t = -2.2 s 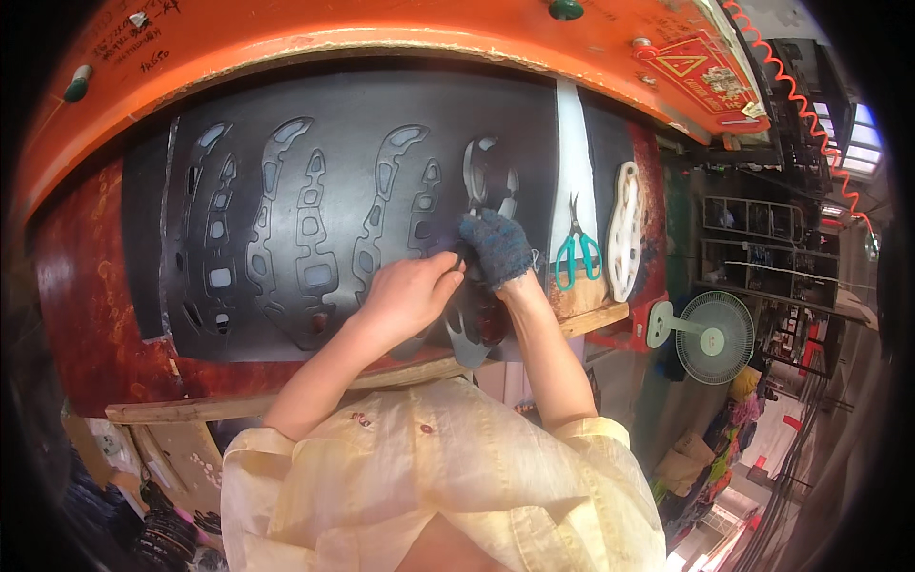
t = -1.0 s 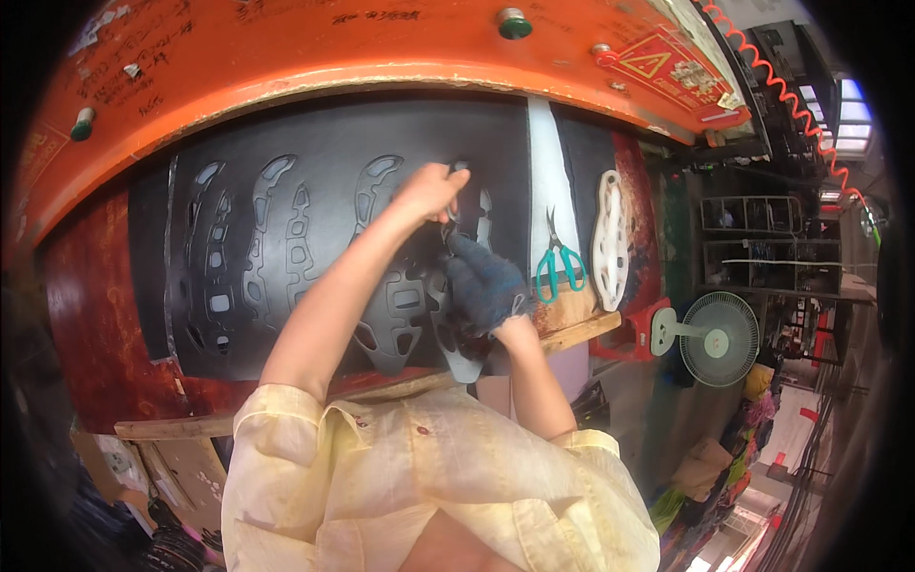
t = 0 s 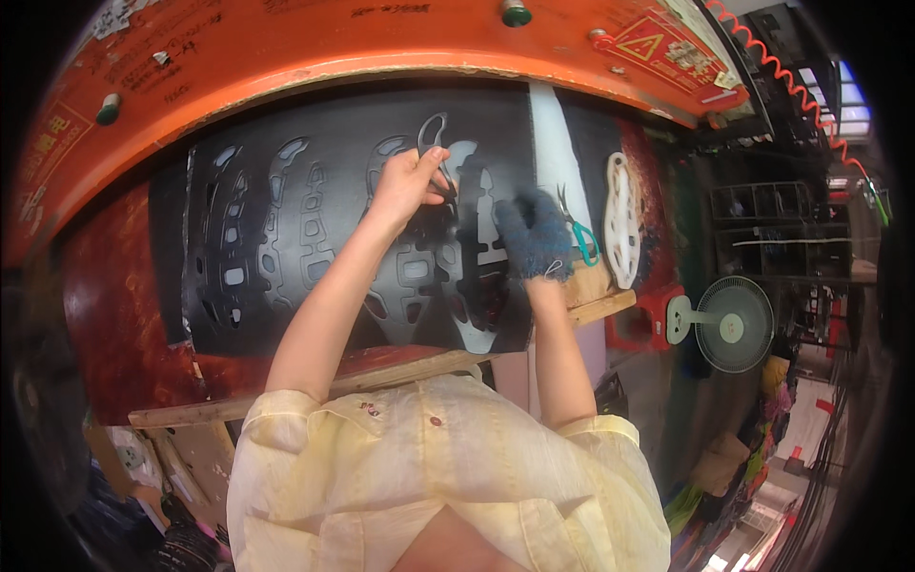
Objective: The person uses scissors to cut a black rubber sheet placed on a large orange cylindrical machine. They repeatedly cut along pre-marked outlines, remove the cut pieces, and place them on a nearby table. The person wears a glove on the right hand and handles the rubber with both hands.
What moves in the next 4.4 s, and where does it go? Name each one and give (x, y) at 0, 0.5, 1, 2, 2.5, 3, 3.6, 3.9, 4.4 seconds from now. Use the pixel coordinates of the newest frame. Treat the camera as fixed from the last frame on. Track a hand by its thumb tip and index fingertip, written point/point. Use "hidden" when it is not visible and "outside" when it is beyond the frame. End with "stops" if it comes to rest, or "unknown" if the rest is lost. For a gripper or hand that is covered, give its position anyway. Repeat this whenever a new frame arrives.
teal-handled scissors: (575, 229) (575, 229) (575, 229) (575, 229) (575, 229) (575, 229) (575, 229) (570, 228) (544, 215)
black perforated rubber cutout: (443, 200) (455, 249) (446, 243) (442, 233) (443, 225) (436, 221) (452, 243) (452, 243) (465, 232)
left hand: (440, 148)/(447, 164) (428, 200)/(426, 203) (435, 189)/(431, 201) (457, 192)/(458, 198) (432, 201)/(446, 188) (433, 200)/(448, 191) (462, 245)/(453, 218) (523, 253)/(524, 250) (438, 242)/(449, 238)
right hand: (487, 208)/(506, 195) (439, 217)/(437, 213) (434, 233)/(432, 226) (628, 210)/(606, 229) (459, 208)/(455, 207) (462, 212)/(453, 209) (576, 253)/(595, 240) (584, 249)/(595, 247) (560, 251)/(564, 231)

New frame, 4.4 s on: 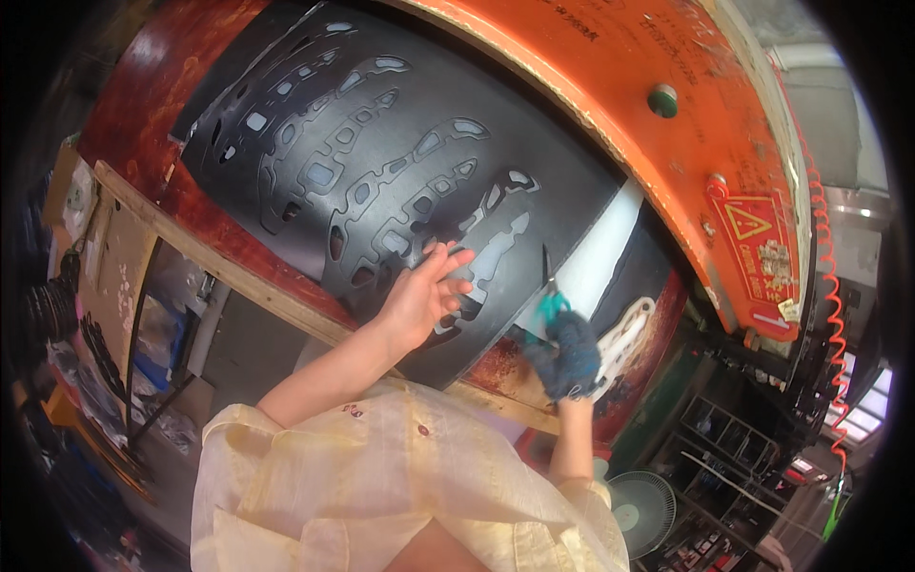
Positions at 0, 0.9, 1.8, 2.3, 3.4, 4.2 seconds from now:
teal-handled scissors: (549, 293) (553, 234) (513, 218) (523, 223) stops
black perforated rubber cutout: (465, 240) (451, 240) (433, 246) (433, 248) (437, 254) (440, 257)
left hand: (438, 239)/(452, 245) (474, 234)/(494, 248) (466, 247)/(487, 255) (468, 253)/(488, 260) stops
right hand: (537, 338)/(554, 324) (574, 261)/(553, 231) (539, 230)/(512, 226) (544, 229)/(523, 232) (559, 238)/(528, 227) (558, 236)/(526, 228)

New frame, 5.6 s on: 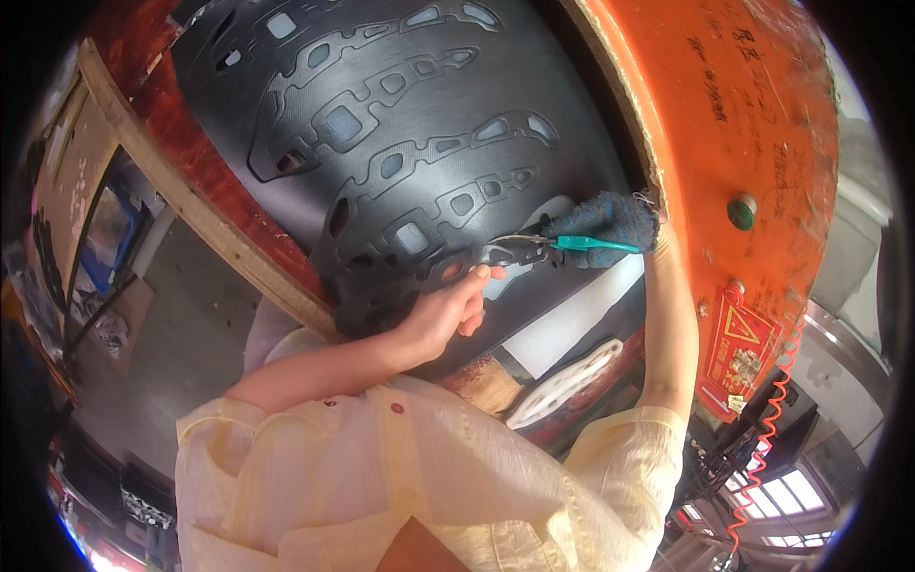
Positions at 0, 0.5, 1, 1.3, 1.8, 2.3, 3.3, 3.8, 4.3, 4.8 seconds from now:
teal-handled scissors: (563, 242) (557, 240) (594, 270) (567, 296) (574, 313) stops
black perforated rubber cutout: (460, 265) (458, 258) (482, 250) (482, 250) (466, 259) (461, 267) (446, 282) (435, 276) (443, 273) (465, 274)
left hand: (482, 265)/(498, 283) (481, 265)/(492, 284) (460, 254)/(468, 250) (455, 274)/(462, 239) (451, 203)/(466, 195) (481, 202)/(509, 186) (505, 187)/(533, 163) (499, 183)/(524, 167) (507, 185)/(527, 166) (488, 199)/(496, 195)
right hand: (583, 264)/(556, 233) (585, 257)/(559, 227) (589, 288)/(585, 252) (570, 313)/(582, 296) (475, 257)/(491, 228) (470, 277)/(489, 243) (467, 286)/(477, 278) (445, 244)/(465, 255) (457, 255)/(459, 249) (497, 297)/(526, 276)

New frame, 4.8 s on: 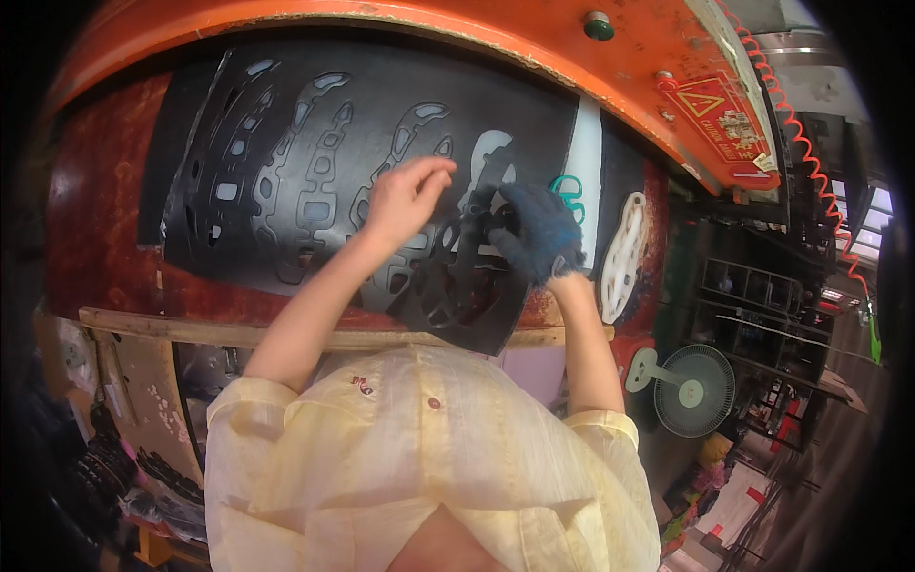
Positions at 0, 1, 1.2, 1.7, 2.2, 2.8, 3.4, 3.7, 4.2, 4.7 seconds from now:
teal-handled scissors: (560, 197) (530, 232) (533, 227) (572, 206) (541, 204) (531, 208) (556, 181) (528, 194) (529, 202) (519, 208)
black perforated rubber cutout: (466, 236) (452, 228) (465, 218) (456, 198) (467, 235) (456, 223) stops
left hand: (439, 179)/(443, 172) (482, 258)/(480, 253) (467, 235)/(461, 211) (460, 232)/(476, 218) (450, 253)/(469, 233) (441, 255)/(436, 225) (447, 233)/(442, 229) (452, 230)/(441, 227) (449, 233)/(442, 228) (447, 238)/(437, 233)
right hand: (500, 233)/(506, 203) (554, 248)/(556, 212) (547, 247)/(556, 202) (574, 223)/(570, 206) (542, 218)/(558, 209) (551, 227)/(546, 187) (565, 204)/(531, 169) (549, 182)/(532, 175) (550, 163)/(544, 166) (557, 175)/(545, 175)

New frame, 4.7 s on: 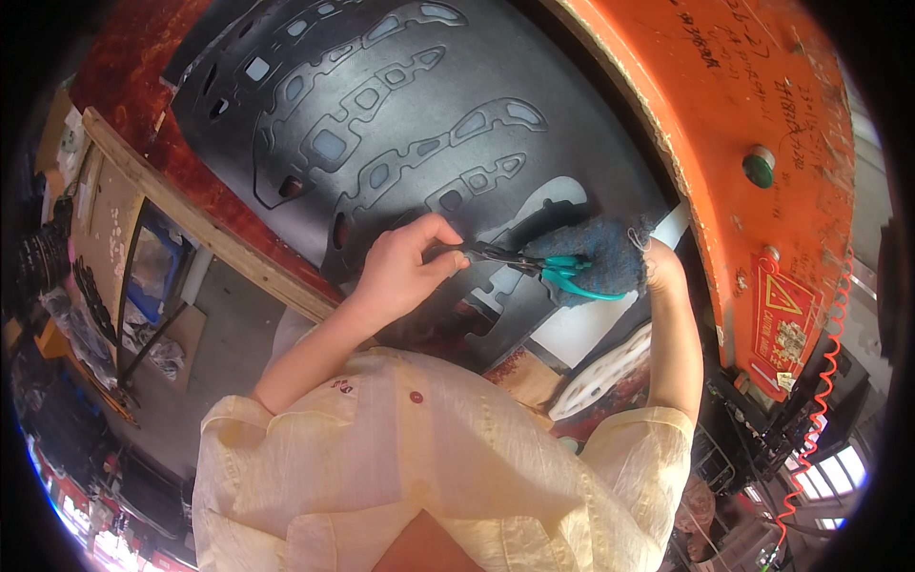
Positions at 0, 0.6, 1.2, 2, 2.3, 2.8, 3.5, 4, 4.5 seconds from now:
teal-handled scissors: (548, 267) (538, 269) (524, 300) (580, 283) (537, 289) (536, 276) (541, 252) stops
black perforated rubber cutout: (469, 250) (462, 251) (462, 257) (477, 289) (480, 278) (476, 272) stops
left hand: (457, 257)/(450, 244) (454, 247)/(446, 246) (452, 247)/(446, 251) (445, 262)/(439, 266) (441, 252)/(441, 253) (442, 253)/(445, 256) (444, 255)/(444, 256) stops
right hand: (606, 261)/(594, 253) (583, 277)/(575, 265) (534, 330)/(518, 295) (552, 310)/(554, 264) (528, 320)/(519, 285) (537, 307)/(511, 284) (556, 258)/(533, 239) (562, 243)/(540, 224) (570, 240)/(547, 219)

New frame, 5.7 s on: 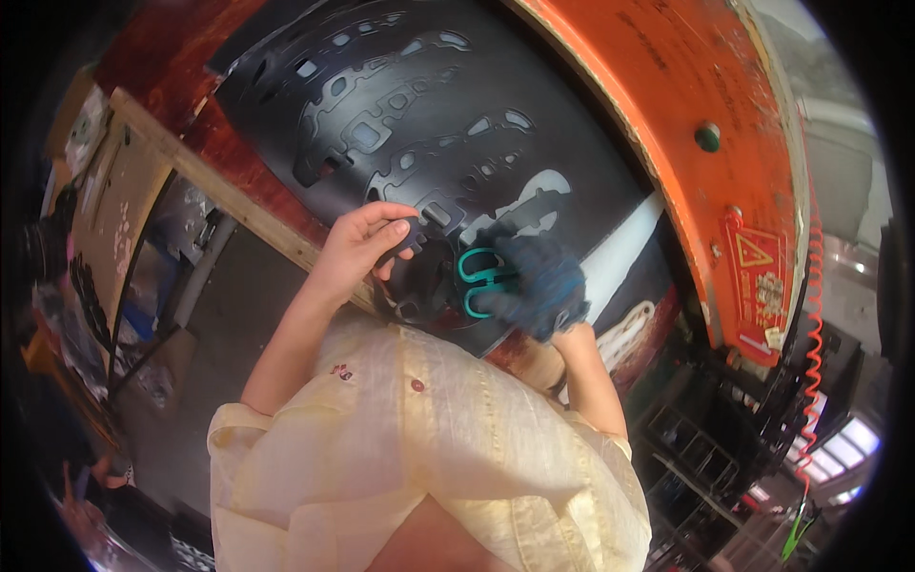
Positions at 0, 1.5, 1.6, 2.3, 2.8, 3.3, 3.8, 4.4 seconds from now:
teal-handled scissors: (483, 280) hidden (546, 359) stops
black perforated rubber cutout: (403, 260) (499, 237) (761, 234) (181, 251) (71, 309) (58, 309) (110, 312) (96, 302)
left hand: (404, 225)/(416, 215) (412, 196)/(421, 175) (415, 283)/(421, 254) (137, 316)/(126, 297) (55, 345)/(57, 331) (42, 323)/(45, 315) (122, 338)/(123, 335) (117, 339)/(107, 336)
right hand: (495, 289)/(501, 242) (573, 203)/(576, 191) (711, 245)/(697, 226) (186, 289)/(177, 272) (63, 324)/(68, 317) (50, 318)/(48, 315) (169, 287)/(171, 276) (220, 269)/(232, 252)

